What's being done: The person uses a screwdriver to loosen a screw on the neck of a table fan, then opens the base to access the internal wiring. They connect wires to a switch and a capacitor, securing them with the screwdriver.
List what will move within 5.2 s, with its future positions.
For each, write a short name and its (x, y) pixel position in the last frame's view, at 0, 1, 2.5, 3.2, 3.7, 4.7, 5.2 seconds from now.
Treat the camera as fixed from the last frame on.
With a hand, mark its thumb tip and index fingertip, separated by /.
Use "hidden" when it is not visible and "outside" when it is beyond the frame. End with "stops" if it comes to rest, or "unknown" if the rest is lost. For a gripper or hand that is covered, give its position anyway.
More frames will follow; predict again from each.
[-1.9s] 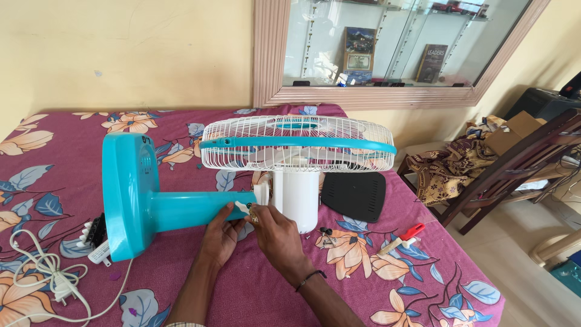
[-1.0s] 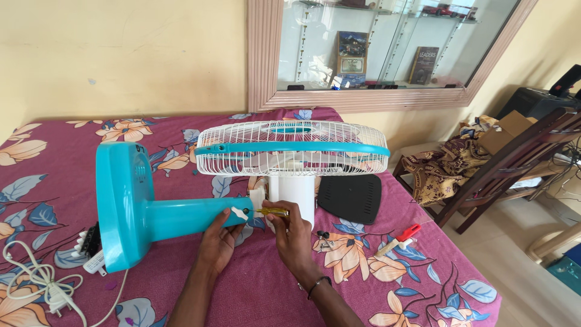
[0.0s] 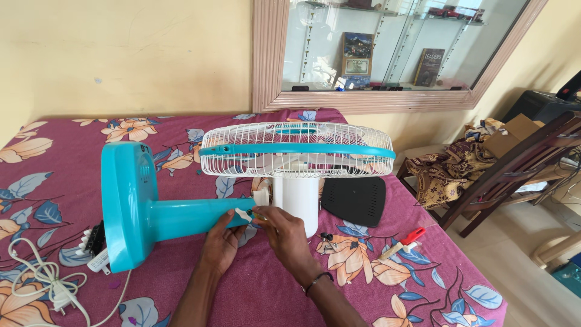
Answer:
yellow-handled screwdriver: (261, 217) (276, 217) (257, 214) (280, 216) (268, 216) (264, 214) (261, 220)
right hand: (262, 219)/(256, 209) (273, 218)/(276, 210) (257, 215)/(264, 214) (282, 218)/(286, 215) (275, 219)/(274, 218) (262, 217)/(273, 214) (256, 222)/(267, 224)

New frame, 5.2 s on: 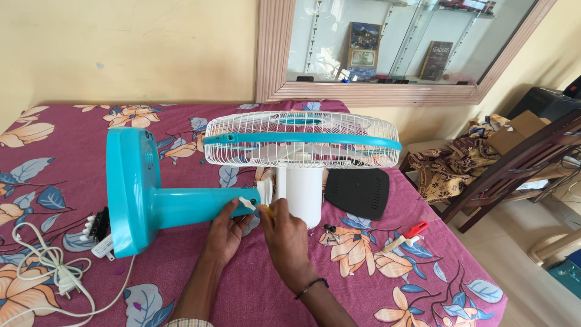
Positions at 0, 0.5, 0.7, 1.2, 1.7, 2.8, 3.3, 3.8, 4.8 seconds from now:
yellow-handled screwdriver: (265, 210) (280, 203) (273, 203) (271, 204) (265, 203) (259, 205) (267, 207) (264, 209) (270, 215)
right hand: (260, 211)/(271, 214) (284, 210)/(286, 200) (283, 210)/(278, 202) (280, 212)/(273, 202) (286, 209)/(269, 203) (255, 202)/(264, 203) (275, 216)/(280, 208) (265, 215)/(278, 218) (266, 221)/(275, 209)

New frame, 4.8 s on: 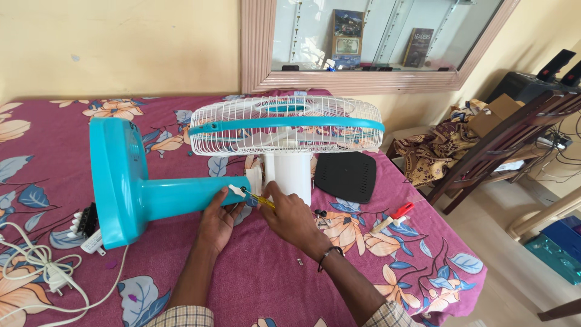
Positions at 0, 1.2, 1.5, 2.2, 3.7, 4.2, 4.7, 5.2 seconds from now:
yellow-handled screwdriver: (263, 201) (259, 193) (259, 191) (254, 194) (265, 190) (261, 192) (251, 192) (256, 196)
right hand: (259, 206)/(268, 195) (271, 201)/(264, 192) (275, 196)/(264, 190) (264, 195)/(265, 191) (275, 197)/(270, 186) (278, 196)/(268, 186) (263, 196)/(261, 187) (261, 201)/(269, 205)

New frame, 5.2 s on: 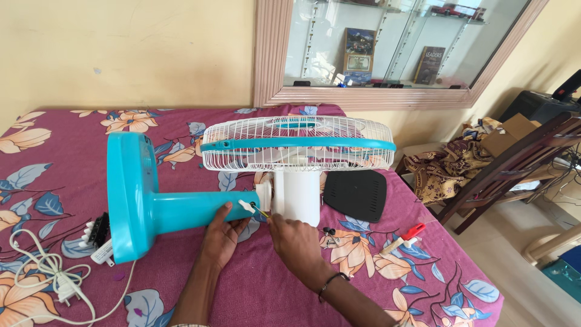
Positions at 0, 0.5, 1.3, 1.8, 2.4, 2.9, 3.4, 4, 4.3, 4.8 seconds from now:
yellow-handled screwdriver: (264, 213) (278, 207) (269, 207) (260, 206) (263, 212) (266, 212) (265, 215) (281, 211) (271, 210) (265, 204)
right hand: (269, 220)/(277, 224) (280, 210)/(281, 206) (277, 214)/(276, 202) (272, 213)/(274, 209) (270, 219)/(275, 220) (274, 212)/(275, 224) (273, 214)/(267, 233) (279, 217)/(276, 205) (276, 217)/(272, 204) (270, 211)/(274, 207)

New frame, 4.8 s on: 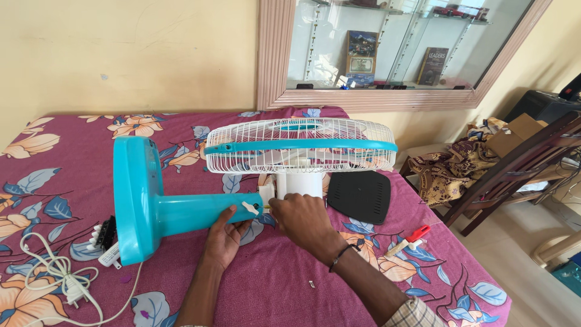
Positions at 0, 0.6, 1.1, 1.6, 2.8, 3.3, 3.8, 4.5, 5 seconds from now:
yellow-handled screwdriver: (268, 207) (265, 209) (266, 210) (270, 214) (269, 210) (265, 207) (268, 214) (265, 220) (268, 225)
right hand: (273, 214)/(277, 210) (269, 215)/(278, 212) (268, 212)/(282, 219) (273, 215)/(275, 217) (278, 219)/(275, 209) (278, 213)/(277, 207) (275, 220)/(277, 221) (271, 224)/(258, 230) (275, 227)/(262, 234)

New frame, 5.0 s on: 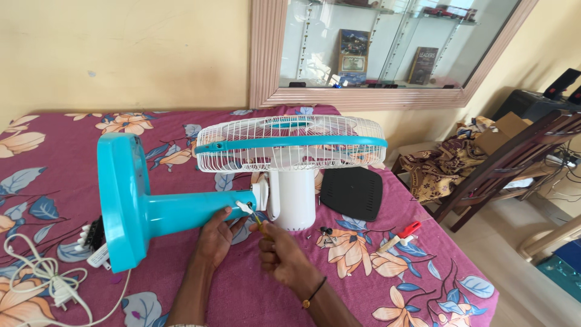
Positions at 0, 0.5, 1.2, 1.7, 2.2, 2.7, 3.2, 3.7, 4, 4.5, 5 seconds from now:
yellow-handled screwdriver: (260, 224) (266, 213) (257, 208) (255, 212) (258, 213) (261, 222) (280, 237) (286, 260) stops
right hand: (266, 226)/(254, 233) (271, 219)/(268, 211) (269, 215)/(271, 208) (268, 223)/(267, 210) (262, 216)/(263, 225) (262, 224)/(261, 229) (286, 244)/(283, 237) (292, 241)/(291, 237) (301, 224)/(320, 210) (277, 216)/(314, 194) (273, 229)/(318, 194)

